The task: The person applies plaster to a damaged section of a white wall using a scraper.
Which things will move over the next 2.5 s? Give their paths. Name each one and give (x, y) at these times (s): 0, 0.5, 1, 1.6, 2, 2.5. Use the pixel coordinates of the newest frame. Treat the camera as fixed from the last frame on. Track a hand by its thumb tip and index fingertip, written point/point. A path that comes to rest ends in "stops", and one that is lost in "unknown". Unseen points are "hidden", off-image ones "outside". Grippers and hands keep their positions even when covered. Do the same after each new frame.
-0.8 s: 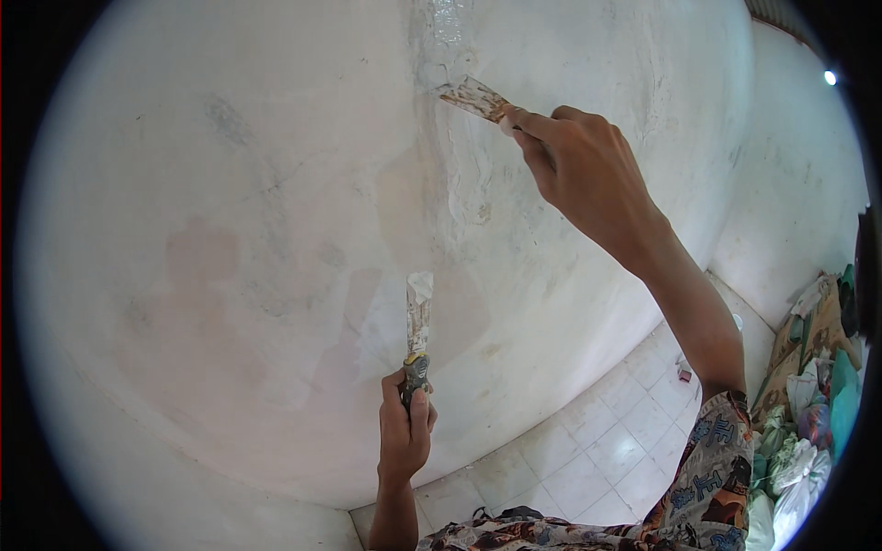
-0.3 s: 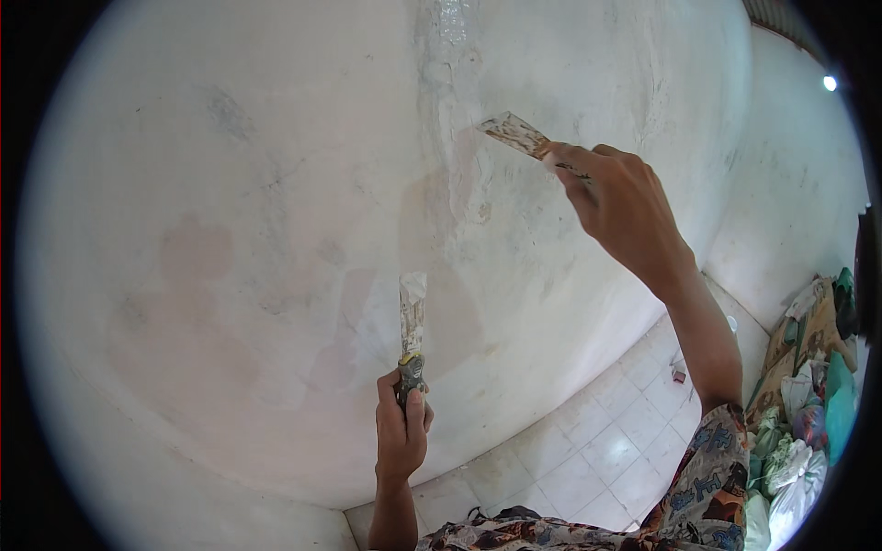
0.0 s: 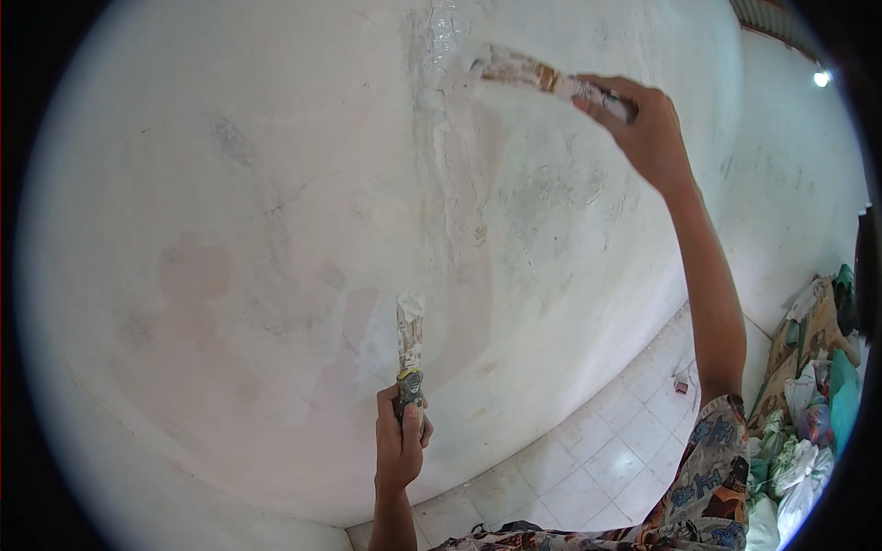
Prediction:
rusty plaster-covered scraper: (546, 80) (555, 9) outside (538, 79) (540, 74) (542, 45)
putty knife with black and yellow handle: (409, 366) (415, 362) (424, 353) (418, 359) stops
left hand: (407, 403)/(414, 397) (407, 402)/(418, 388) (415, 391)/(426, 379) (411, 396)/(419, 385) (409, 392)/(418, 381) (409, 388)/(418, 378)
right hand: (581, 105)/(589, 86) (589, 35)/(592, 19) (570, 16)/(562, 7) (560, 118)/(550, 91) (560, 112)/(550, 90) (570, 81)/(560, 59)

